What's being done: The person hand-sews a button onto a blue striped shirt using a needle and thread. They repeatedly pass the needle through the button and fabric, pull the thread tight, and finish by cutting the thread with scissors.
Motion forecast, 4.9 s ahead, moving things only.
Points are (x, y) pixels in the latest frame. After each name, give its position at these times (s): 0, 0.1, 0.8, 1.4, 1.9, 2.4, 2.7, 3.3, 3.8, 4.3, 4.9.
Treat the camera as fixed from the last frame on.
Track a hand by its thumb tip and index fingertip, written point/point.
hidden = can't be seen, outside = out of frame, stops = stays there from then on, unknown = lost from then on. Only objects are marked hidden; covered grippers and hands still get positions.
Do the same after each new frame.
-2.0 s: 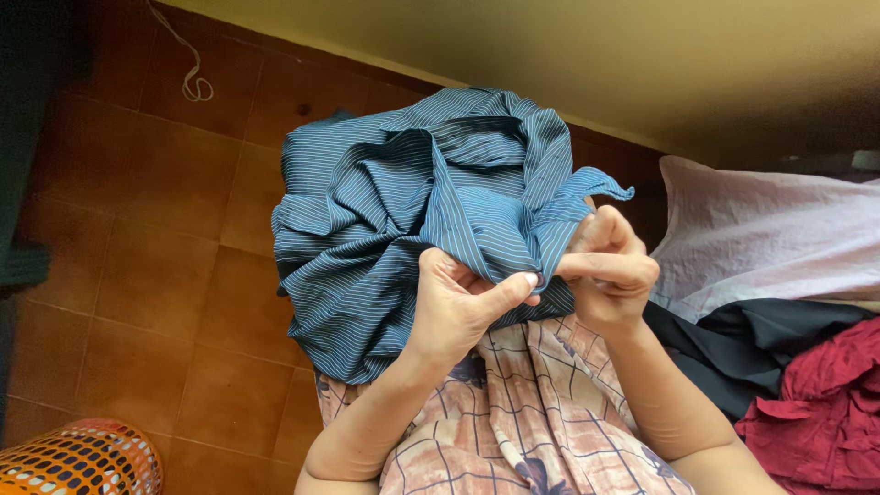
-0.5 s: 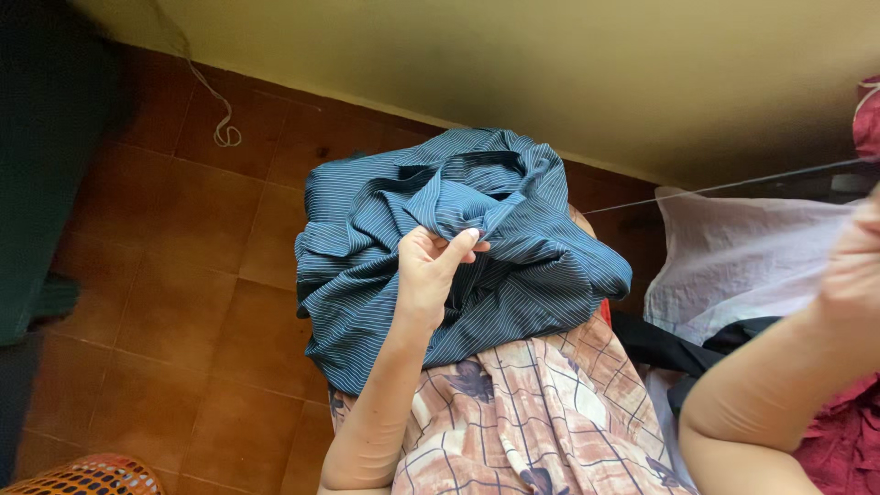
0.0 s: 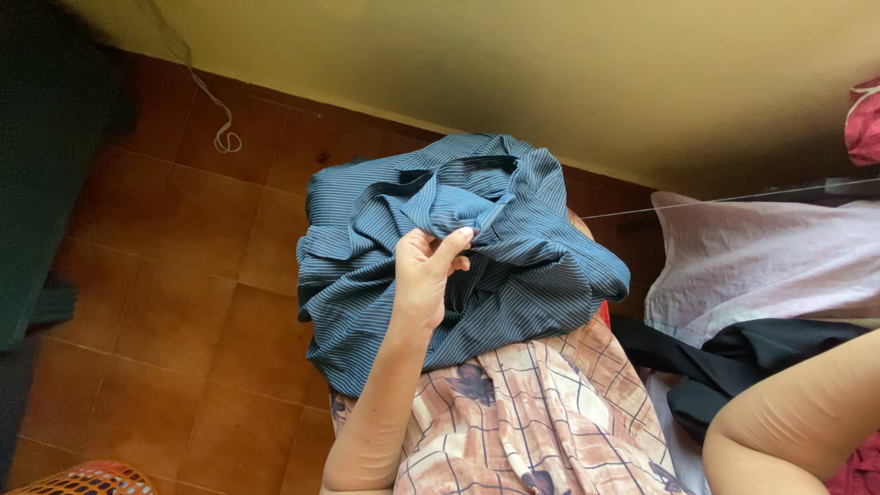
small purple button: (474, 232) (474, 231) (511, 251) (540, 273) (515, 259) (518, 258) (519, 260) (516, 256) stops
sewing needle with thread: hidden hidden (551, 246) (567, 230) (573, 248) (530, 258) (530, 258) (525, 259) (520, 254) (513, 272) (515, 274)
left hand: (465, 232)/(468, 229) (464, 230)/(466, 227) (503, 259)/(504, 251) (525, 283)/(522, 268) (508, 270)/(504, 256) (508, 270)/(500, 254) (511, 272)/(506, 253) (517, 269)/(497, 272) (509, 264)/(503, 259) (508, 262)/(498, 256) (504, 258)/(504, 252)

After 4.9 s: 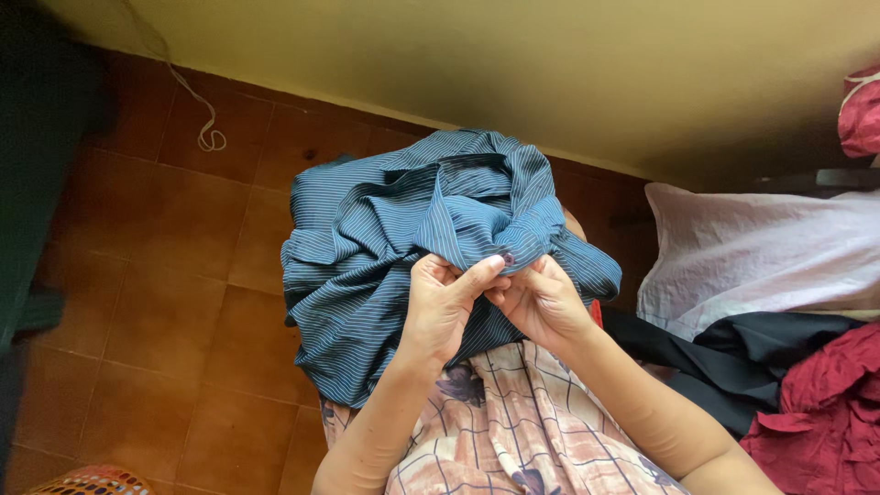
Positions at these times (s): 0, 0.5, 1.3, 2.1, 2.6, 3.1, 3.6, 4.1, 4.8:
small purple button: (506, 258) (498, 257) (499, 258) (493, 257) (491, 258) (512, 255) (508, 255) (511, 269) (518, 277)
sewing needle with thread: (506, 279) (502, 277) (575, 275) (666, 227) (678, 247) (623, 253) (529, 264) (529, 275) (528, 290)
left hand: (494, 264)/(494, 258) (490, 261)/(486, 249) (484, 259)/(485, 251) (476, 258)/(479, 249) (473, 258)/(477, 251) (482, 257)/(492, 257) (479, 257)/(493, 255) (495, 269)/(491, 263) (506, 278)/(493, 264)
right hand: (515, 260)/(503, 258) (519, 262)/(510, 255) (576, 281)/(585, 288) (667, 222)/(674, 224) (673, 247)/(683, 249) (536, 270)/(545, 252) (526, 268)/(514, 269) (531, 269)/(522, 276) (533, 283)/(521, 273)

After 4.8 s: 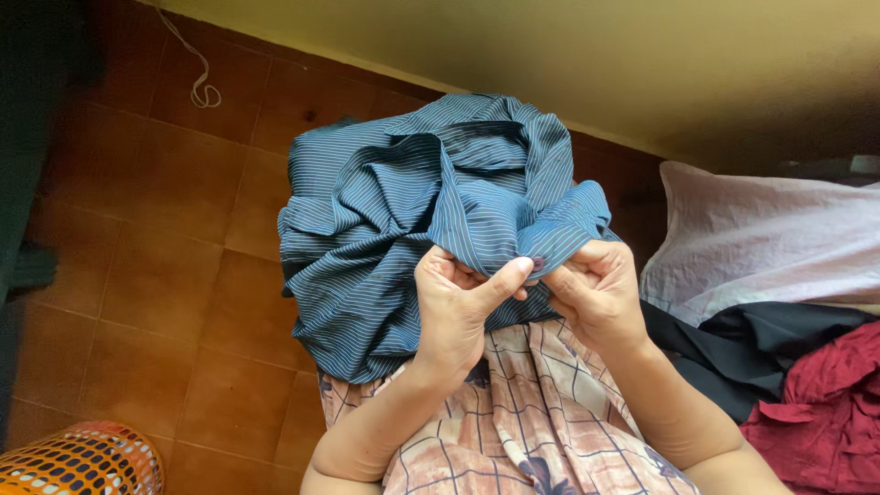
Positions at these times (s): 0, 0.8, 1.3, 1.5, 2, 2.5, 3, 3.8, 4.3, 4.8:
small purple button: (538, 263) (549, 259) (540, 274) (539, 276) (544, 277) (526, 262) (505, 250) (517, 256) (535, 273) (538, 284)
sewing needle with thread: (545, 275) (557, 269) (546, 280) (546, 286) (547, 293) (548, 268) (802, 197) (527, 299) (540, 291) (545, 306)
left hand: (525, 264)/(511, 248) (472, 258)/(458, 286) (515, 288)/(531, 269) (516, 301)/(528, 284) (524, 306)/(531, 287) (506, 288)/(519, 269) (499, 270)/(494, 265) (493, 283)/(502, 263) (513, 309)/(520, 283) (529, 322)/(525, 305)
right hand: (550, 268)/(537, 257) (559, 268)/(548, 260) (548, 277)/(547, 288) (552, 280)/(544, 281) (554, 285)/(542, 277) (566, 267)/(550, 269) (876, 162)/(862, 190) (540, 309)/(537, 299) (542, 296)/(542, 285) (547, 309)/(544, 298)

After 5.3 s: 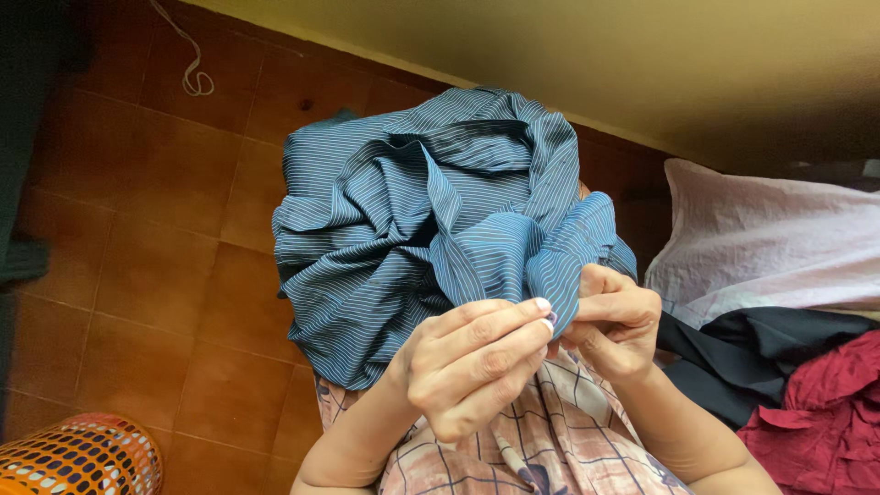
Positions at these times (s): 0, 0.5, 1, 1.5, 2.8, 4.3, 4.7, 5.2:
blue striped shirt: (435, 228) (434, 231) (435, 235) (437, 236) (456, 241) (453, 233) (459, 230) (462, 230)
small purple button: (550, 316) (553, 321) (548, 307) (543, 316) (516, 310) (534, 319) (539, 334) (541, 333)
sewing needle with thread: (560, 330) (562, 330) (551, 315) (547, 314) (650, 203) (603, 266) (544, 338) (544, 338)
left hand: (536, 350)/(531, 338) (540, 359)/(535, 342) (521, 352)/(526, 327) (521, 342)/(519, 334) (503, 306)/(506, 300) (516, 331)/(529, 323) (519, 350)/(531, 339) (523, 352)/(532, 344)
right hand: (561, 324)/(557, 315) (552, 325)/(556, 318) (551, 314)/(553, 318) (551, 313)/(556, 302) (742, 177)/(702, 191) (612, 270)/(600, 262) (576, 344)/(555, 322) (572, 345)/(552, 320)

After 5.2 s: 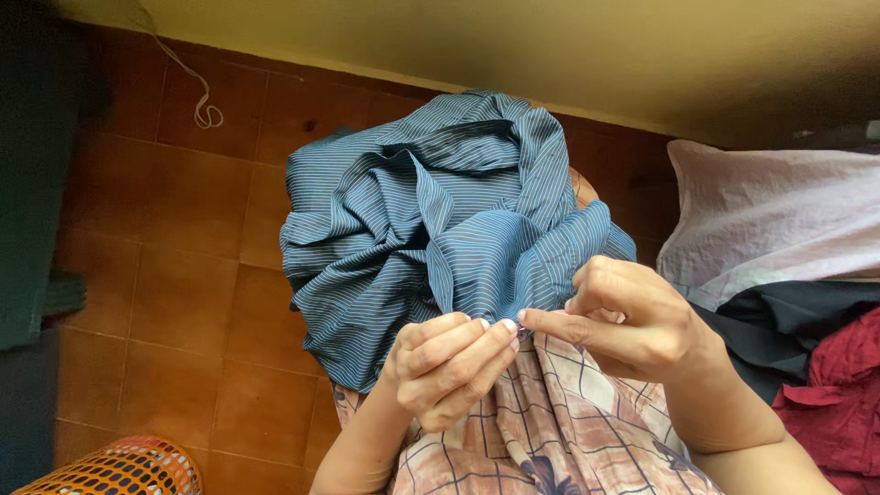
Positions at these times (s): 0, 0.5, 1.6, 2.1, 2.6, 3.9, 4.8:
small purple button: (521, 325) hidden hidden hidden hidden (488, 249) hidden
sewing needle with thread: (527, 329) (524, 304) (534, 303) (508, 286) (498, 275) (863, 166) (494, 250)
left hand: (506, 345)/(512, 335) (500, 313)/(515, 300) (519, 303)/(525, 305) (497, 286)/(503, 279) (494, 270)/(492, 273) (479, 260)/(480, 252) (475, 247)/(466, 237)
right hand: (557, 334)/(530, 311) (555, 304)/(529, 297) (538, 319)/(536, 312) (542, 258)/(527, 242) (520, 306)/(511, 292) (870, 162)/(869, 159) (501, 259)/(549, 259)

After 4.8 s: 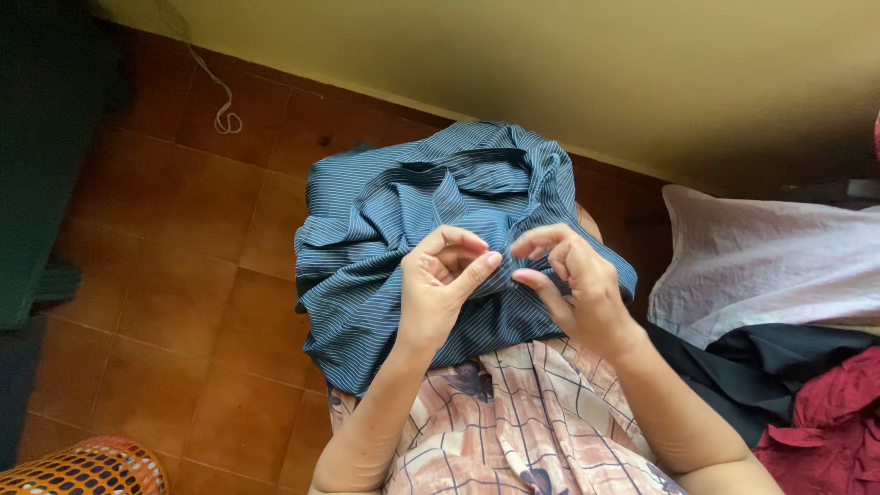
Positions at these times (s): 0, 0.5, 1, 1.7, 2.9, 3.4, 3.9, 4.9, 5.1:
blue striped shirt: (448, 241) (442, 241) (431, 238) (432, 237) (433, 218) stops
sewing needle with thread: (512, 263) (516, 263) (556, 261) (530, 278) (531, 276) (525, 278) (526, 286) (518, 267) (511, 267)
left hand: (491, 259)/(483, 250) (497, 276)/(502, 255) (496, 276)/(501, 253) (510, 286)/(509, 264) (513, 283)/(512, 259) (507, 282)/(506, 258) (506, 282)/(496, 241) (504, 264)/(477, 249) (497, 262)/(475, 231)
right hand: (517, 272)/(564, 276) (527, 279)/(563, 282) (563, 264)/(565, 271) (540, 289)/(544, 270) (539, 284)/(539, 283) (534, 282)/(533, 284) (535, 284)/(538, 291) (518, 268)/(533, 258) (513, 264)/(540, 233)

